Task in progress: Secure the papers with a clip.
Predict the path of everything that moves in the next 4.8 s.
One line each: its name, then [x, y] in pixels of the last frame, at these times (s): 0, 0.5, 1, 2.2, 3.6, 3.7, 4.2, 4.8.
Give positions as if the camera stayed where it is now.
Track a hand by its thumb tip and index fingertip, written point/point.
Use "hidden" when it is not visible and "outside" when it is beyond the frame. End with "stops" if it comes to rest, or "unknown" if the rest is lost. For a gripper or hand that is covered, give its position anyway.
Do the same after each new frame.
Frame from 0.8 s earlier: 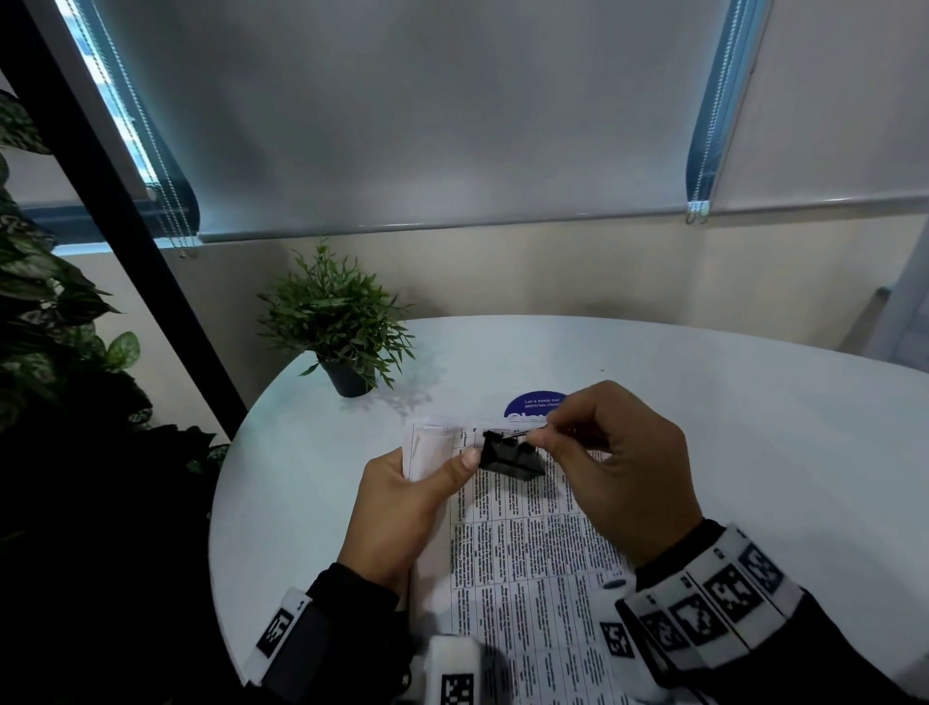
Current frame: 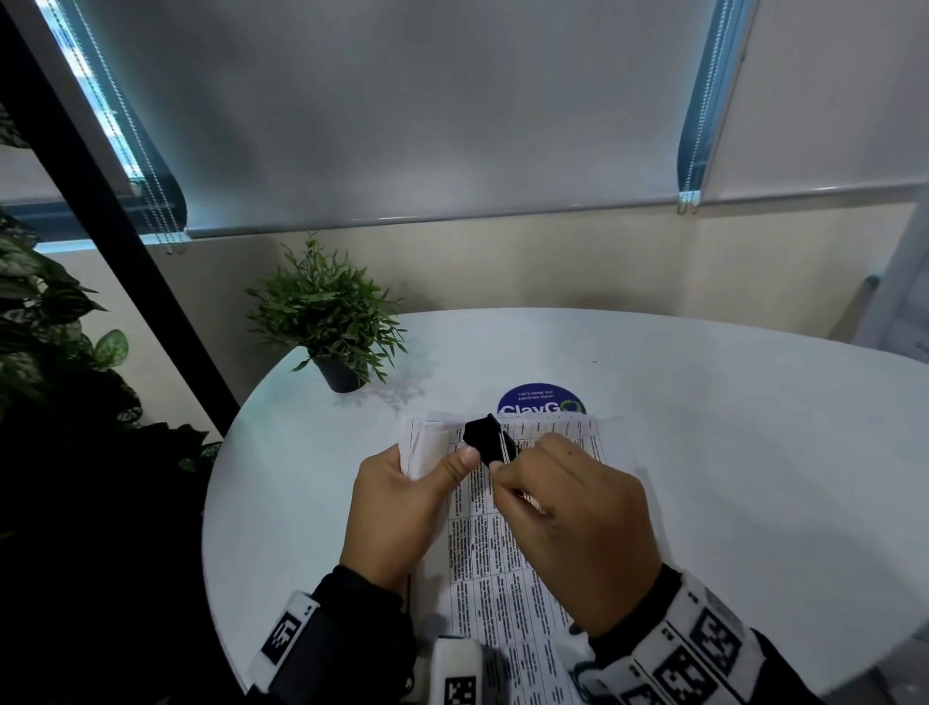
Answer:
black binder clip: [489, 439] [485, 440] [485, 434] [510, 483] [559, 408] [593, 380] [601, 383] [593, 432]
stack of printed papers: [515, 570] [529, 567] [532, 563] [529, 567] [545, 559] [552, 557] [569, 554] [582, 558]
left hand: [473, 445]/[472, 454] [473, 443]/[471, 454] [471, 440]/[471, 456] [486, 446]/[485, 444] [495, 448]/[498, 438] [497, 450]/[500, 436] [516, 447]/[515, 432] [547, 444]/[526, 449]
right hand: [504, 463]/[513, 493] [524, 473]/[534, 450] [547, 449]/[526, 427] [504, 440]/[564, 464] [560, 430]/[560, 379] [602, 391]/[604, 350] [611, 398]/[600, 344] [608, 458]/[598, 430]

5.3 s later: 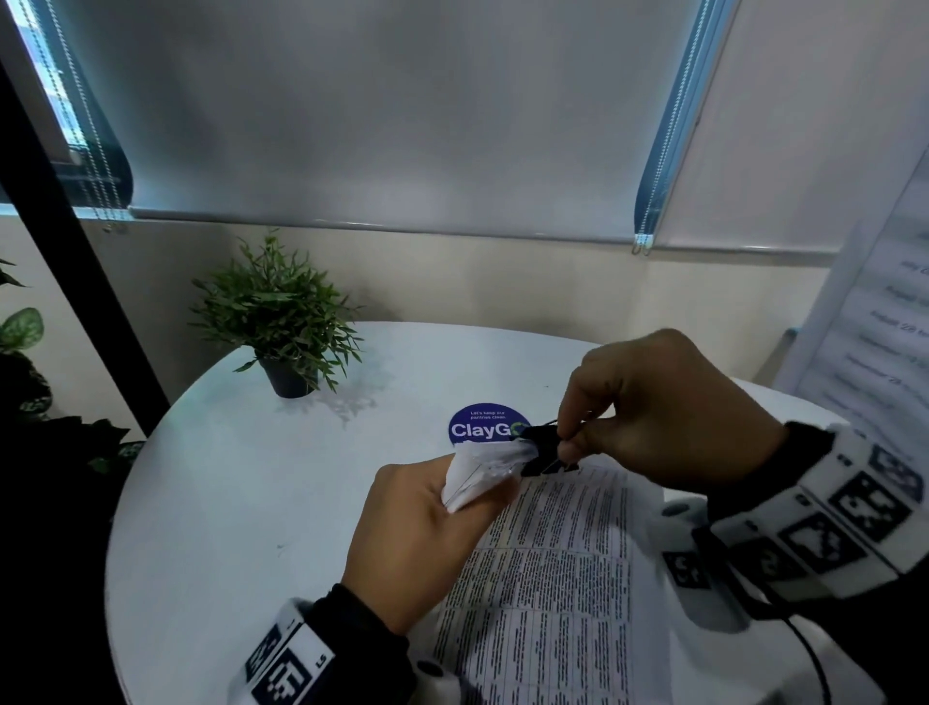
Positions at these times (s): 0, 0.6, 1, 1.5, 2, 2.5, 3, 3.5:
black binder clip: [544, 451] [554, 472] [514, 448] [507, 445] [477, 396] [457, 301] [484, 368] [481, 396]
stack of printed papers: [546, 590] [553, 600] [525, 578] [520, 583] [499, 544] [509, 463] [508, 449] [498, 470]
left hand: [518, 485]/[475, 515] [521, 481]/[517, 466] [460, 457]/[469, 446] [459, 456]/[468, 449] [436, 411]/[429, 411] [386, 320]/[383, 295] [458, 477]/[429, 489] [429, 523]/[436, 486]
right hand: [564, 457]/[561, 445] [553, 471]/[560, 444] [518, 408]/[500, 394] [493, 458]/[475, 427] [603, 410]/[631, 300] [616, 510]/[592, 447] [551, 453]/[576, 455] [548, 517]/[548, 482]

